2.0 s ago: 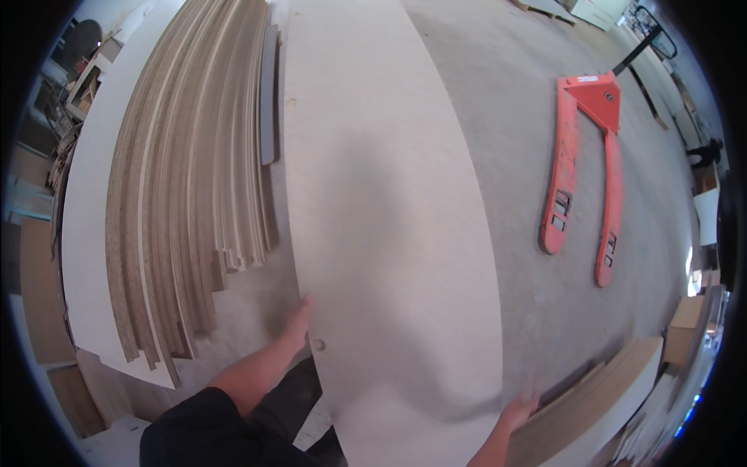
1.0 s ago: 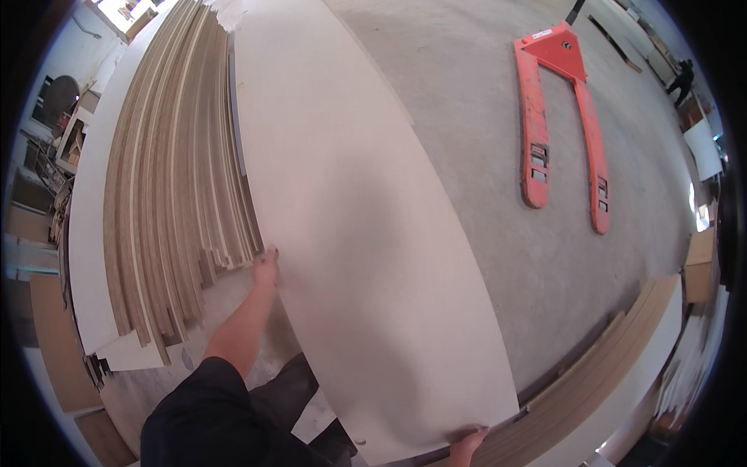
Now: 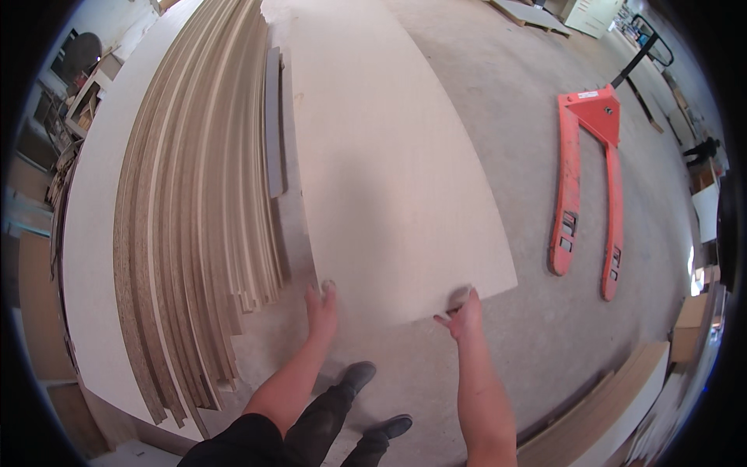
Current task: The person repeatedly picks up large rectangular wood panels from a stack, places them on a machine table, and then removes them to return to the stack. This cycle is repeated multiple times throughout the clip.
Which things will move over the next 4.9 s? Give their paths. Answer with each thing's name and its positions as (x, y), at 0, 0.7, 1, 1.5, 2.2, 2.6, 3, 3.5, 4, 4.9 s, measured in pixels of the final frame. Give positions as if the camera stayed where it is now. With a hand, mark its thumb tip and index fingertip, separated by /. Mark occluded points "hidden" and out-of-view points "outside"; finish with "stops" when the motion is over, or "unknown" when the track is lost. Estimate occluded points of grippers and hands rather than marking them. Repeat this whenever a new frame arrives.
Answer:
large pale wood panel: (379, 117) (360, 94) (404, 117) (404, 117) (404, 117) (404, 117) (404, 117) (404, 117) hidden hidden
large pale wood panel: (630, 420) (630, 420) (630, 420) (630, 420) outside outside outside outside outside outside
left hand: (331, 288)/(310, 284) (317, 188)/(300, 183) (305, 211)/(303, 201) (352, 314)/(351, 302) (414, 449)/(408, 439) outside outside outside unknown
right hand: (470, 288)/(457, 289) (432, 220)/(436, 223) (419, 363)/(426, 354) outside outside outside outside outside unknown

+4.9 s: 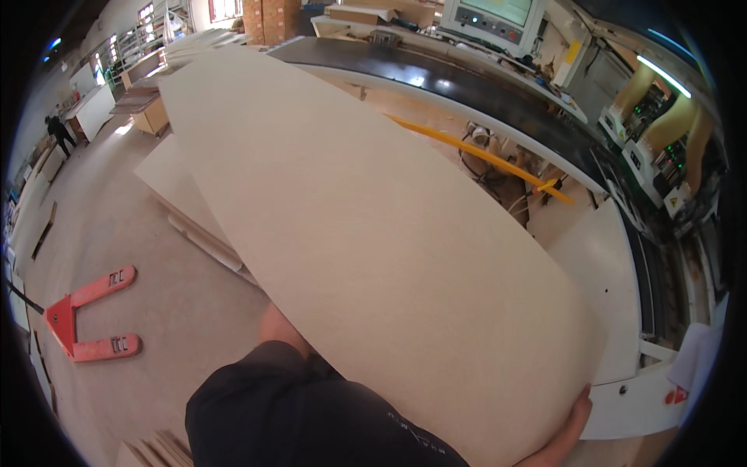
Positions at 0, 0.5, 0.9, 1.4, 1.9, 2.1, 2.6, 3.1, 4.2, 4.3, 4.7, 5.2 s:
large pale wood panel: (350, 239) (411, 245) (439, 235) (505, 160) (522, 128) (521, 122) (531, 122) (522, 120) (433, 93) (431, 87) (427, 89) (422, 91)
right hand: (590, 385)/(574, 393) (610, 375)/(597, 390) (614, 352)/(606, 369) (606, 235)/(608, 241) (580, 176)/(583, 171) (579, 165)/(581, 161) (581, 155)/(583, 152) (594, 161)/(596, 161) (504, 90)/(502, 86) (484, 77)/(483, 76) (469, 74)/(472, 77) (469, 75)/(470, 77)

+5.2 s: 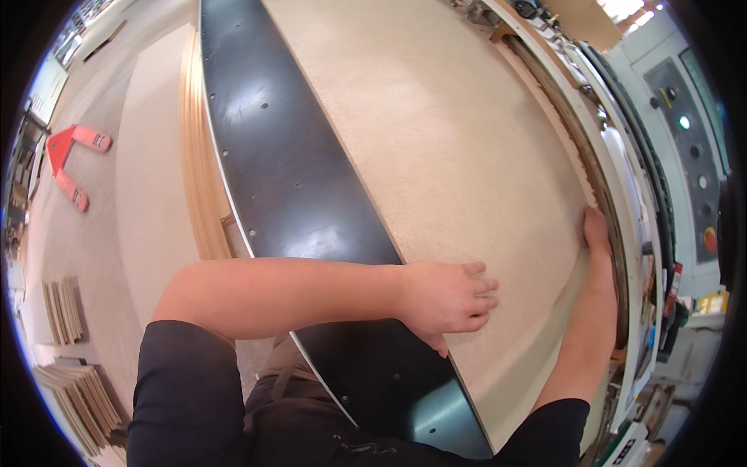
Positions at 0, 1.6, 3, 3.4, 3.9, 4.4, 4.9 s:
large pale wood panel: (455, 169) (509, 389) (527, 352) (541, 370) (549, 371) stops
left hand: (438, 349)/(481, 314) (469, 172)/(449, 164) (441, 127)/(426, 118) (438, 153)/(435, 134) (428, 132)/(425, 115) stops
right hand: (584, 205)/(586, 205) (543, 440)/(543, 432) (536, 436)/(537, 434) (526, 431)/(527, 429) (485, 379)/(505, 362) (476, 385)/(502, 365) (475, 386)/(502, 365)

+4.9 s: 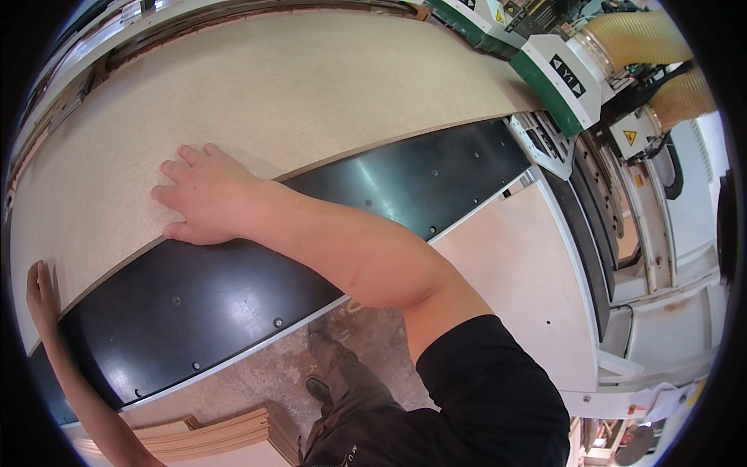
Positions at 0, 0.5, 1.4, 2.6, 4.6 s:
large pale wood panel: (257, 96) (265, 93) (289, 87) (343, 72) (469, 65)

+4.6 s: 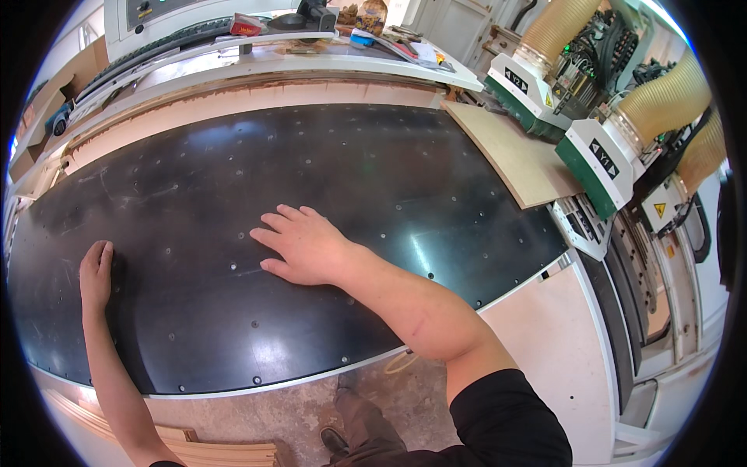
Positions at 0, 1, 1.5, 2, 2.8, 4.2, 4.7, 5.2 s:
left hand: (107, 243)/(107, 247) (98, 254)/(96, 257) stops

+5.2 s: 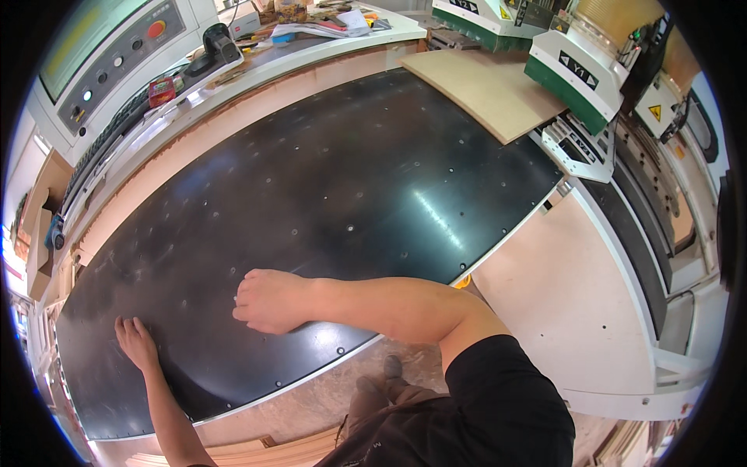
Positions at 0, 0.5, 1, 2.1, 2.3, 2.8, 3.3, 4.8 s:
large pale wood panel: (490, 88) (490, 88) (490, 88) (490, 88) (281, 185) (251, 208) (185, 237) (226, 311)
left hand: (133, 319)/(130, 321) (132, 315)/(127, 313) (175, 383)/(167, 375) (204, 302)/(190, 290) (220, 281)/(207, 270) (216, 298)/(198, 292) (217, 295)/(204, 291) (246, 423)/(223, 412)
right hand: (254, 326)/(253, 315) (278, 339)/(272, 330) (321, 371)/(302, 363) (402, 280)/(389, 262) (422, 250)/(413, 230) (417, 201)/(408, 183) (389, 180)/(379, 163) (423, 351)/(394, 327)

